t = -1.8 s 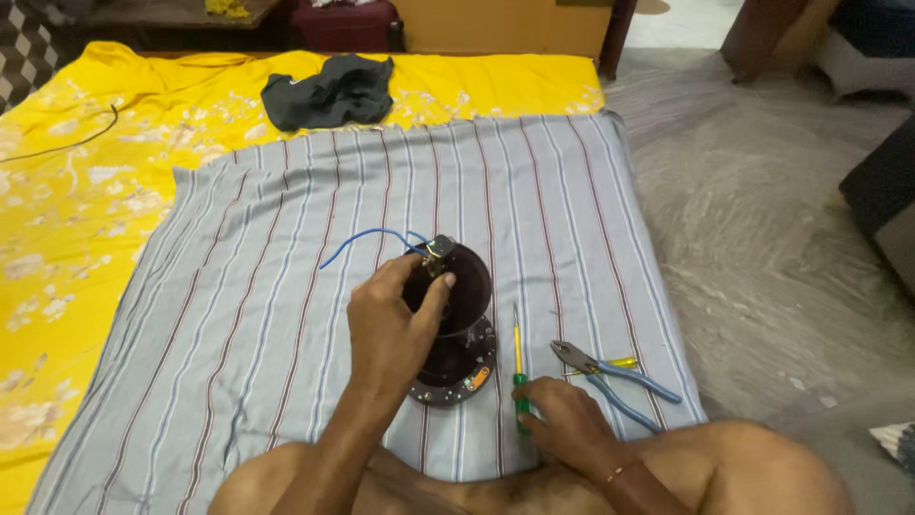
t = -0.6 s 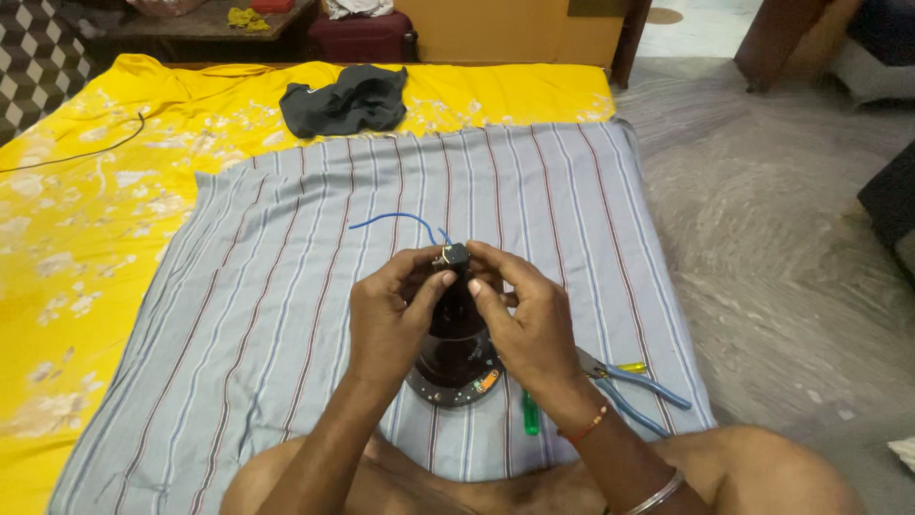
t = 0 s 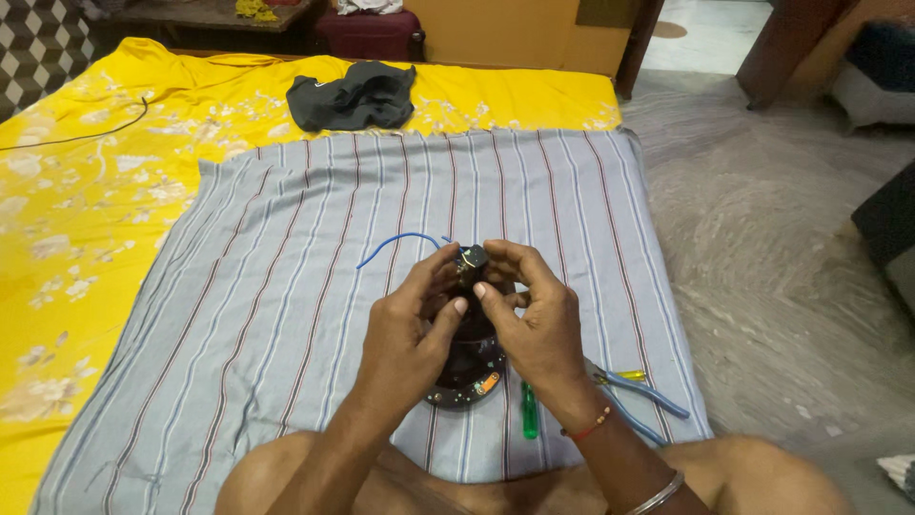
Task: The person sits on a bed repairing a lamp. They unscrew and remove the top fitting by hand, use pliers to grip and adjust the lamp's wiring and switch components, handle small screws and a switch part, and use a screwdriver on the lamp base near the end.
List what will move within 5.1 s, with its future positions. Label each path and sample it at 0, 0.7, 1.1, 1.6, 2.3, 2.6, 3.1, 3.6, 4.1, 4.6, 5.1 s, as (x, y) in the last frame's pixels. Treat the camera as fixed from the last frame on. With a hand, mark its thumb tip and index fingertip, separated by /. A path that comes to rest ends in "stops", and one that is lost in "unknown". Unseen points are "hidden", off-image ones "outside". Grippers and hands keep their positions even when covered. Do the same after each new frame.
dark brown lamp assembly with top fitting and blue wires: (467, 329) (444, 344) (446, 347) (461, 346) (476, 347) (476, 347) (477, 350) (472, 349) (478, 335) (483, 288) (452, 282)
small metal split pin: hidden hidden hidden hidden hidden hidden hidden hidden (572, 304) (578, 326) hidden
left hand: (459, 304)/(452, 245) (418, 266)/(443, 231) (452, 275)/(474, 249) (476, 271)/(483, 245) (491, 277)/(499, 262) (488, 277)/(499, 268) (491, 274)/(490, 267) (488, 262)/(490, 257) (477, 274)/(488, 246) (479, 263)/(491, 243) (458, 253)/(475, 226)
right hand: (484, 286)/(488, 247) (469, 297)/(476, 268) (470, 292)/(482, 271) (484, 283)/(490, 271) (497, 275)/(497, 274) (495, 277)/(495, 273) (493, 277)/(497, 263) (497, 271)/(504, 252) (583, 305)/(578, 294) (590, 329)/(592, 326) (596, 293)/(597, 286)

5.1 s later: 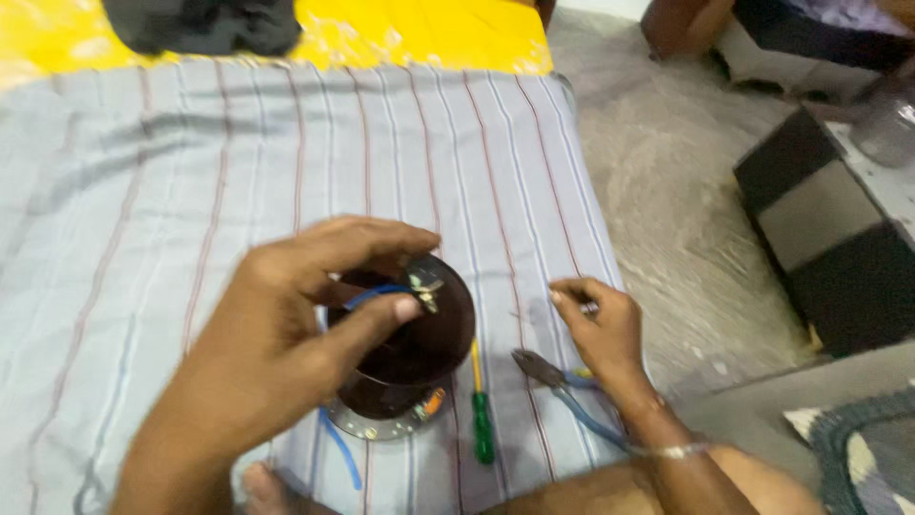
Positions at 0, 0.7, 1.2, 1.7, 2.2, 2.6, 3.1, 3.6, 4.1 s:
dark brown lamp assembly with top fitting and blue wires: (400, 358) (386, 363) (374, 367) (379, 363) (373, 365) (379, 367) (384, 365) (385, 376) (380, 379)
left hand: (406, 305)/(431, 254) (358, 284)/(386, 255) (376, 310)/(401, 259) (343, 310)/(373, 278) (345, 342)/(351, 287) (360, 347)/(365, 300) (390, 346)/(390, 299) (392, 352)/(388, 326) (388, 360)/(391, 323)
right hand: (555, 294)/(555, 284) (419, 304)/(418, 290) (397, 326)/(411, 292) (436, 349)/(438, 325) (404, 357)/(410, 320) (398, 340)/(409, 316) (404, 324)/(409, 313) (403, 337)/(406, 319) (396, 351)/(402, 326)

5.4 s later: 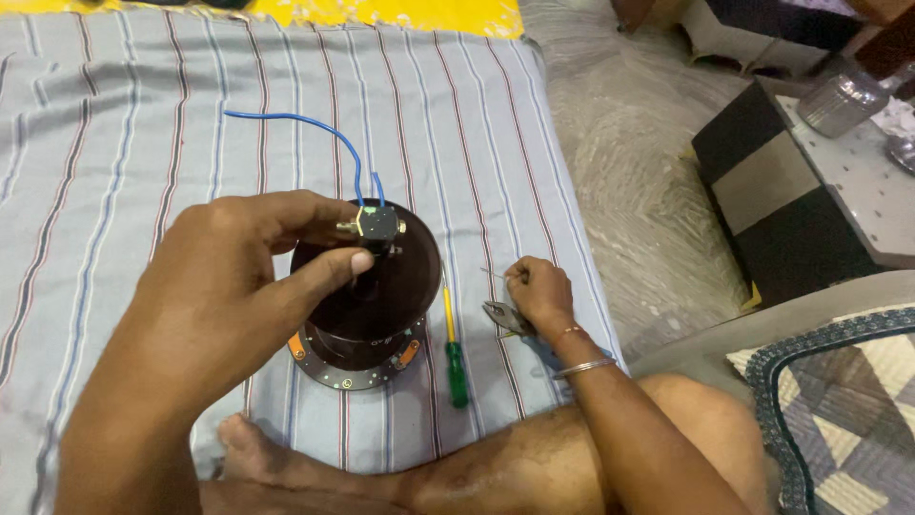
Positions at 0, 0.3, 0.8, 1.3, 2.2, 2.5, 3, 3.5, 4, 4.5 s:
dark brown lamp assembly with top fitting and blue wires: (363, 303) (369, 301) (377, 308) (377, 308) (377, 308) (377, 308) (378, 316) (367, 311) (365, 311) (366, 318)
blue-handled pliers: (523, 328) (523, 328) (534, 334) (521, 334) (540, 384) (525, 377) (473, 338) (455, 346) stops
left hand: (357, 261)/(346, 222) (349, 247)/(346, 216) (362, 276)/(341, 208) (366, 378)/(353, 327) outside/(355, 468) (360, 431)/(354, 364) (389, 242)/(378, 210) (369, 223)/(404, 227) (367, 223)/(398, 219) (397, 258)/(404, 232)
right hand: (513, 278)/(512, 275) (516, 266)/(516, 262) (558, 365)/(559, 337) (542, 366)/(542, 348) (550, 459)/(514, 413) (540, 479)/(492, 404) (522, 425)/(480, 375) (515, 443)/(449, 392) (515, 460)/(440, 406) (497, 448)/(431, 401)

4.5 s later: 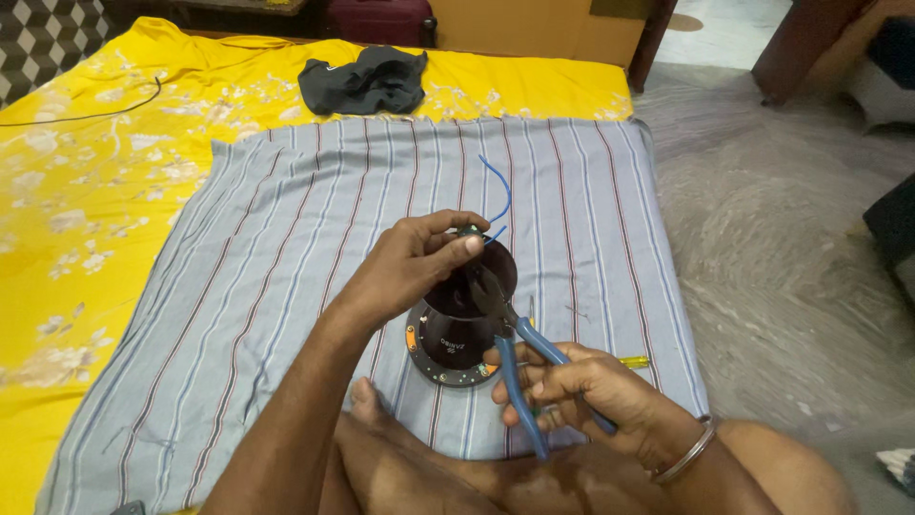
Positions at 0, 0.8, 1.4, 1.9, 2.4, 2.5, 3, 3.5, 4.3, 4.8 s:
blue-handled pliers: (515, 332) (517, 334) (520, 336) (519, 334) (516, 334) (516, 331) (537, 336) (611, 369) (611, 359) (611, 359)
left hand: (475, 243)/(484, 234) (483, 246)/(486, 229) (484, 250)/(487, 232) (487, 248)/(488, 230) (485, 248)/(486, 229) (485, 248)/(486, 227) (483, 247)/(484, 226) (485, 246)/(487, 227) (473, 237)/(467, 225) (469, 247)/(465, 225)
right hand: (534, 391)/(495, 361) (522, 384)/(498, 354) (543, 387)/(488, 359) (534, 396)/(510, 374) (537, 394)/(493, 356) (538, 390)/(493, 358) (570, 397)/(535, 350) (637, 393)/(634, 376) (507, 294)/(514, 273) (467, 269)/(477, 246)

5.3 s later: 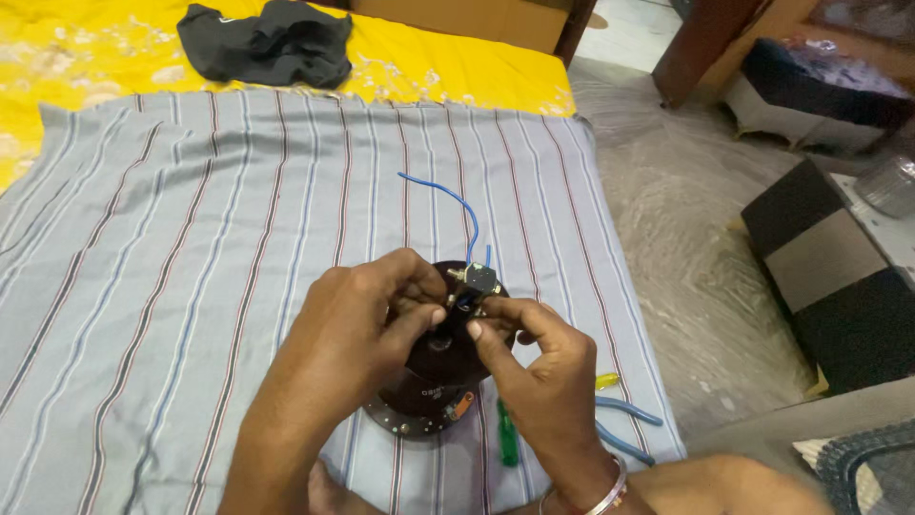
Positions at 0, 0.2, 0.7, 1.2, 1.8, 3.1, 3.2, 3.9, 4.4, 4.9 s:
left hand: (439, 309)/(437, 282) (447, 316)/(451, 289) (439, 313)/(450, 291) (437, 310)/(448, 290) (437, 312)/(446, 290) (440, 309)/(435, 302) stops

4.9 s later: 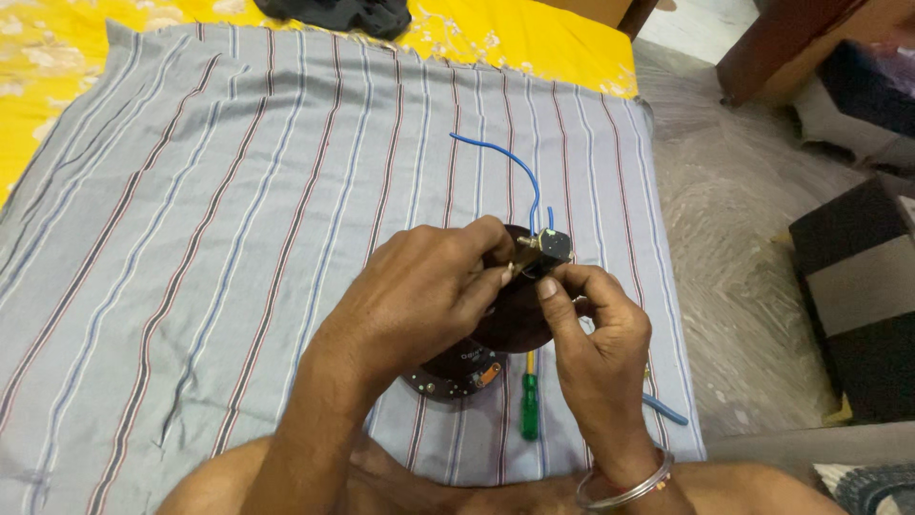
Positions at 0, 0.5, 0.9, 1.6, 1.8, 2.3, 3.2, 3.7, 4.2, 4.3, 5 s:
left hand: (506, 272)/(496, 261) (499, 282)/(500, 263) (499, 281)/(500, 264) (507, 278)/(495, 271) (510, 275)/(499, 267) (504, 283)/(495, 270) (507, 276)/(502, 265) (509, 277)/(501, 262) (502, 288)/(496, 266) (502, 284)/(500, 265) (499, 291)/(494, 271)

